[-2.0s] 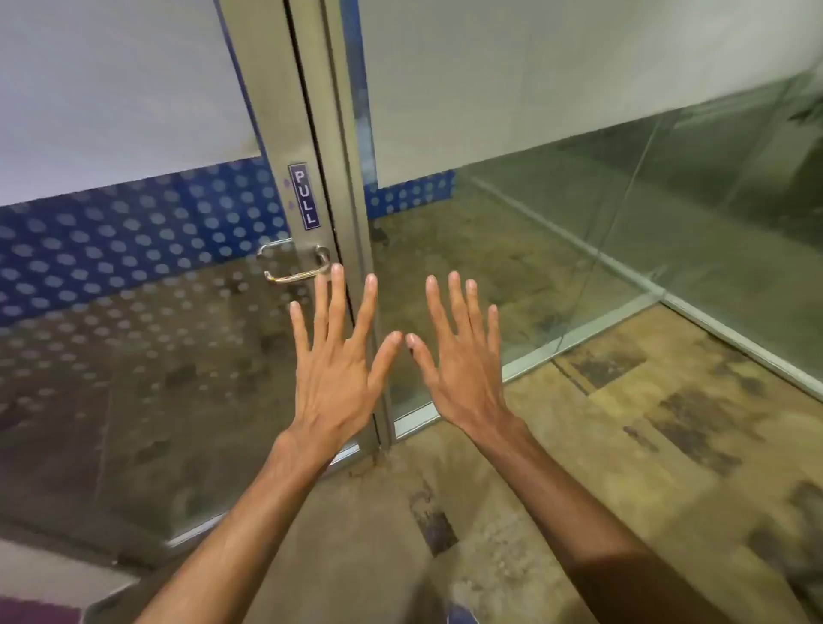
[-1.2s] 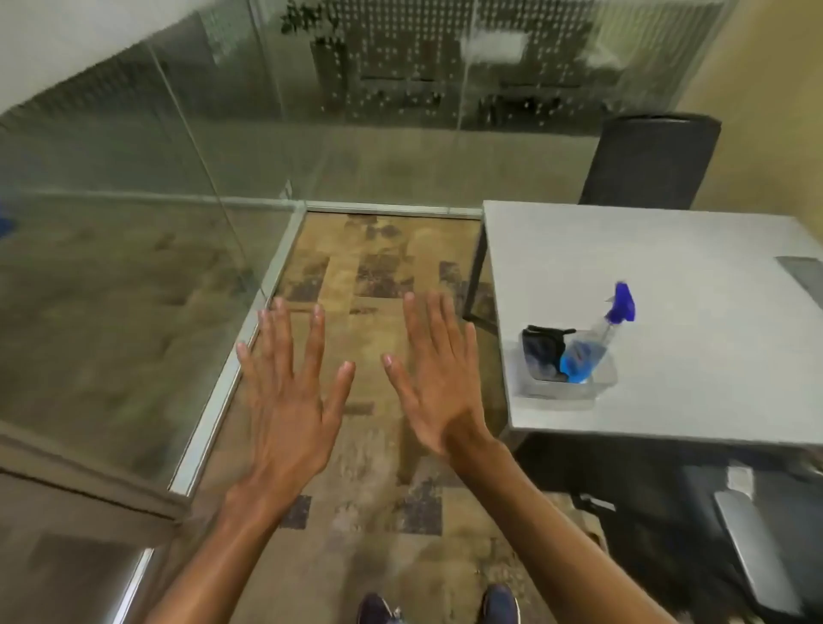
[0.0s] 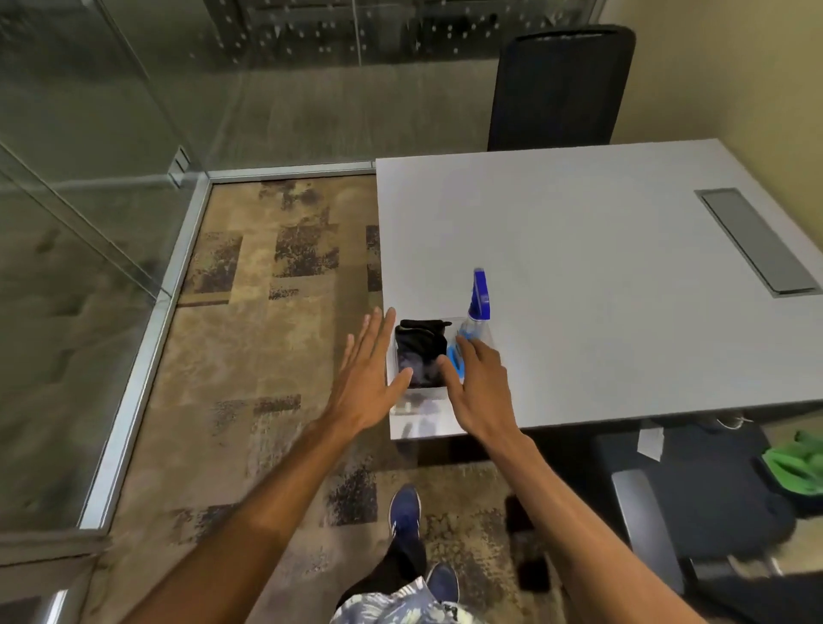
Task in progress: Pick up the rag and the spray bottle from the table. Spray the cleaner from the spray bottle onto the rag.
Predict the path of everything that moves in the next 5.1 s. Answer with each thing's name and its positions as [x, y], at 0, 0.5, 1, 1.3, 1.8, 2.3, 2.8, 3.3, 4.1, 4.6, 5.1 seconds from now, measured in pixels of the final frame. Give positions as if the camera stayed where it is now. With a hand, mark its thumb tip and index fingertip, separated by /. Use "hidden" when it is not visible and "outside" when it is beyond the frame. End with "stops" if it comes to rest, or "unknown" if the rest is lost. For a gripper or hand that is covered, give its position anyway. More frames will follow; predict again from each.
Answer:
gray rag with black trim: [420, 351] [420, 351] [420, 351] [424, 351] [422, 335] [421, 312] [409, 327] [393, 316] [385, 273] [398, 266] [403, 268]
blue spray bottle: [472, 328] [472, 328] [472, 328] [472, 328] [472, 328] [472, 328] [472, 328] [466, 324] [479, 325] [465, 357] [465, 354]
left hand: [411, 366]/[388, 308] [408, 343]/[401, 301] [407, 333]/[410, 316] [409, 339]/[412, 326] [411, 312]/[411, 298] [411, 287]/[420, 296] [405, 311]/[404, 313] [390, 305]/[390, 302] [351, 247]/[381, 251] [370, 243]/[397, 243] [379, 248]/[401, 248]
right hand: [441, 358]/[457, 340] [431, 359]/[445, 360] [431, 366]/[448, 375] [436, 370]/[446, 374] [433, 360]/[438, 364] [438, 341]/[435, 329] [467, 330]/[490, 320] [458, 291]/[467, 284] [442, 277]/[448, 275] [426, 303]/[433, 302] [423, 296]/[436, 297]

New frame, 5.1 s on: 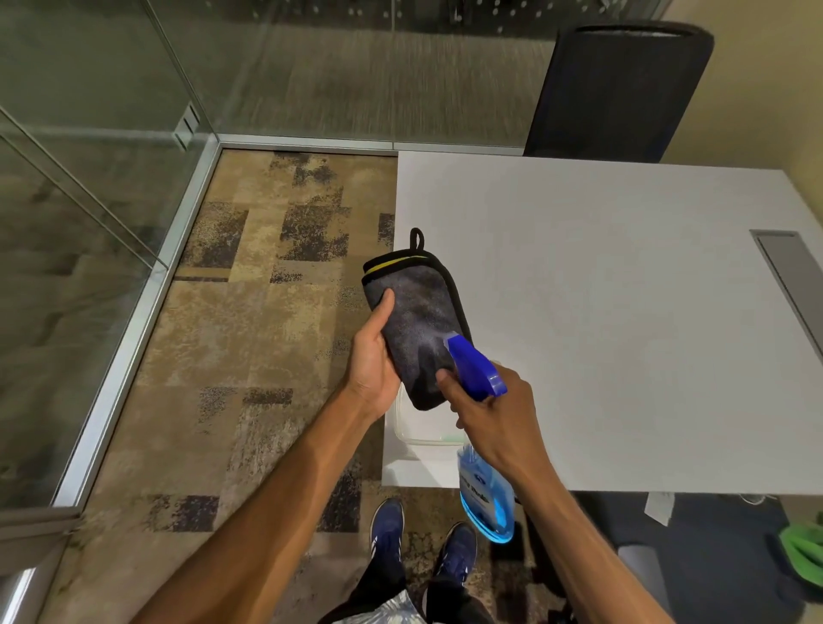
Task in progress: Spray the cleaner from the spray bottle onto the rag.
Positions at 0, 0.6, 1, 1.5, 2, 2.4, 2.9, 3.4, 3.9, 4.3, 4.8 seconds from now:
gray rag with black trim: [419, 324] [414, 328] [413, 333] [390, 337] [370, 354] [377, 356] [388, 357] [398, 358] [412, 371] [368, 392] [191, 562]
blue spray bottle: [484, 450] [486, 464] [483, 463] [501, 392] [482, 391] [489, 387] [490, 394] [501, 387] stops
left hand: [394, 297]/[420, 295] [387, 295]/[419, 294] [387, 296]/[419, 297] [358, 300]/[392, 301] [335, 317]/[367, 319] [343, 320]/[375, 322] [354, 319]/[385, 321] [361, 317]/[394, 318] [376, 316]/[410, 327] [316, 340]/[354, 334] [74, 537]/[123, 480]
right hand: [441, 370]/[456, 370] [447, 389]/[460, 394] [453, 395]/[458, 397] [503, 343]/[509, 325] [483, 352]/[497, 335] [488, 353]/[501, 340] [485, 366]/[509, 348] [479, 395]/[543, 360] [495, 425]/[500, 405] [413, 433]/[406, 405] [210, 558]/[196, 530]

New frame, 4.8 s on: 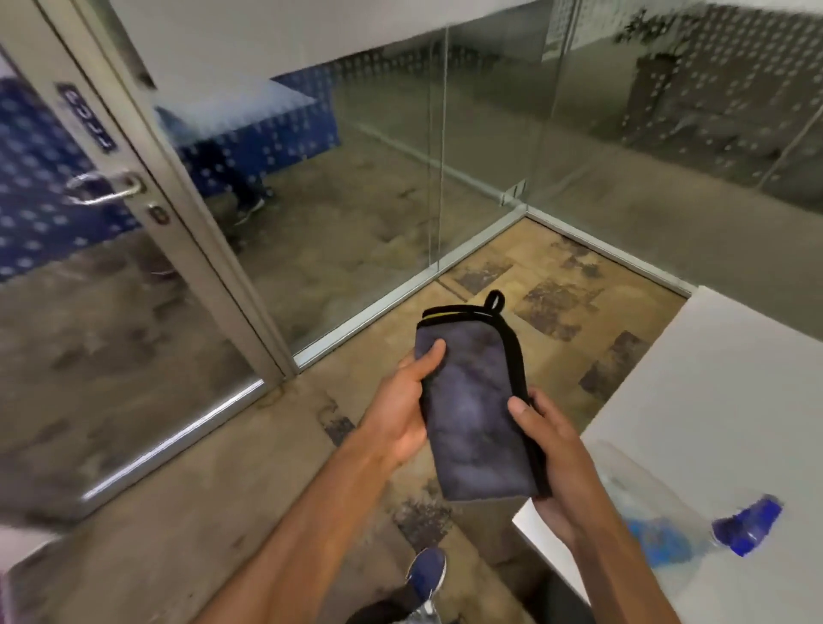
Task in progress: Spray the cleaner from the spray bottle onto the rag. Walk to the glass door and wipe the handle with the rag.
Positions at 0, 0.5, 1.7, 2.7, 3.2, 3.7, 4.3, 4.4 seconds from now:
gray rag with black trim: [476, 403] [246, 366] [4, 183] [70, 39] [27, 65] [80, 142] [71, 143] [77, 135]
left hand: [449, 344]/[461, 342] [207, 321]/[227, 307] outside outside outside outside outside outside
right hand: [504, 402]/[490, 389] [251, 351]/[249, 336] outside [62, 61]/[84, 45] [59, 96]/[29, 61] [102, 159]/[81, 138] [101, 148]/[74, 119] [94, 131]/[79, 107]

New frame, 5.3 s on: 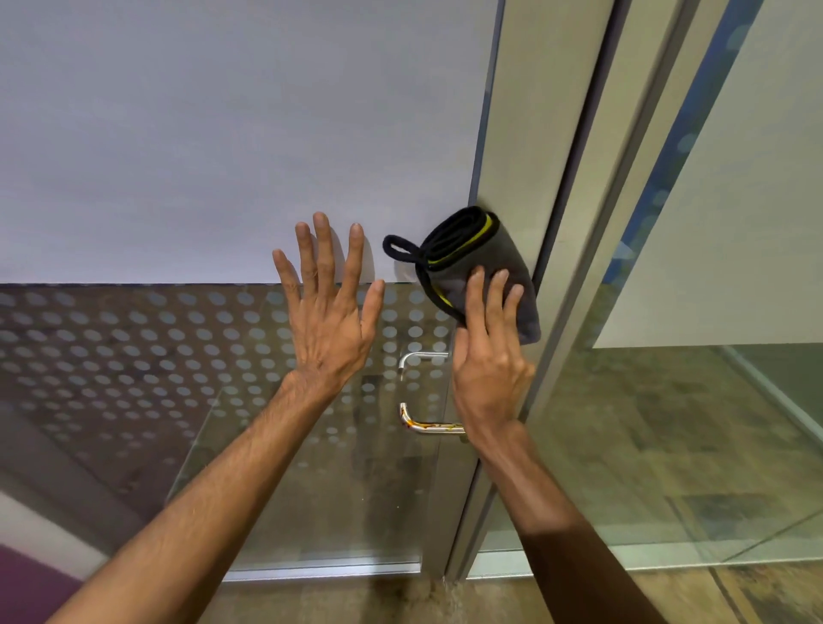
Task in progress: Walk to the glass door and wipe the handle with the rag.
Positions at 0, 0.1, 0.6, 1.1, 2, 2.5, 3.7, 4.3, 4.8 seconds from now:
gray rag with black trim: [476, 270] [467, 282] [456, 341] [454, 383] [494, 258] [463, 322] [553, 439] [479, 418] [461, 412]
left hand: [375, 275]/[345, 222] [373, 274]/[345, 223] [374, 280]/[345, 230] [375, 283]/[344, 231] [373, 288]/[342, 236] [375, 284]/[342, 235] [368, 289]/[334, 239] stops
right hand: [473, 323]/[485, 276] [465, 329]/[470, 285] [466, 388]/[453, 340] [453, 415]/[444, 372] [489, 323]/[506, 285] [465, 369]/[459, 326] [552, 437]/[568, 408] [470, 433]/[491, 399] [466, 393]/[470, 408]

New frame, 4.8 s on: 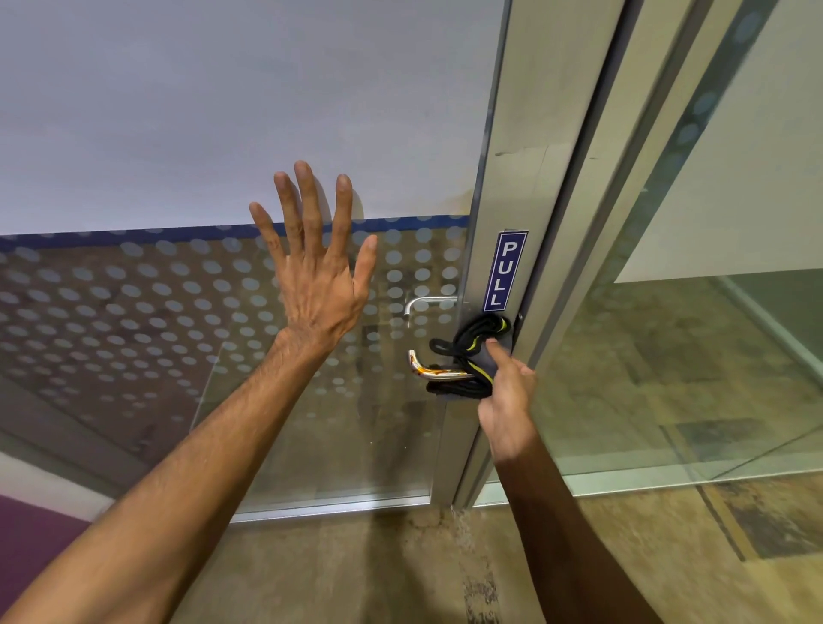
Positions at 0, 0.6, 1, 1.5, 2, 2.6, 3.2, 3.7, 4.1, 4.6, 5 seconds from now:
gray rag with black trim: [473, 356] [464, 366] [456, 366] [414, 365] [402, 373] [498, 409] [431, 356] [440, 353] [447, 354] [475, 356] [518, 354]
left hand: [364, 228]/[323, 170] [351, 240]/[305, 187] [347, 244]/[310, 195] [343, 246]/[308, 197] [346, 249]/[312, 199] [344, 247]/[310, 197] [343, 248]/[311, 197] [343, 253]/[309, 199] [343, 253]/[309, 197] [349, 255]/[311, 198] [349, 255]/[309, 199]
right hand: [479, 336]/[482, 352] [475, 349]/[470, 357] [473, 352]/[465, 360] [416, 353]/[419, 364] [410, 353]/[410, 369] [516, 400]/[509, 385] [394, 386]/[426, 344] [418, 371]/[421, 341] [431, 367]/[420, 349] [466, 383]/[447, 363] [513, 383]/[497, 356]

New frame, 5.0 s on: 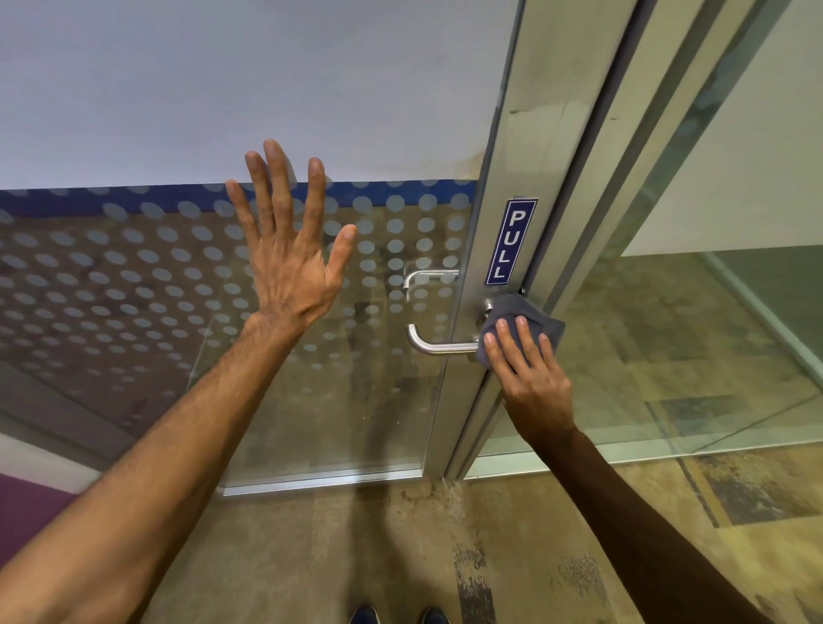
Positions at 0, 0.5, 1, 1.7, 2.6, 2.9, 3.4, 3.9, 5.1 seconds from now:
gray rag with black trim: [519, 328] [514, 385] [470, 347] [439, 357] [384, 352] [359, 354] [371, 409] [443, 399] [434, 323]
right hand: [514, 357]/[499, 330] [537, 378]/[515, 370] [487, 310]/[473, 321] [465, 337]/[453, 356] [407, 338]/[406, 348] [379, 339]/[381, 341] [393, 379]/[367, 380] [469, 377]/[420, 371] [426, 350]/[406, 322]

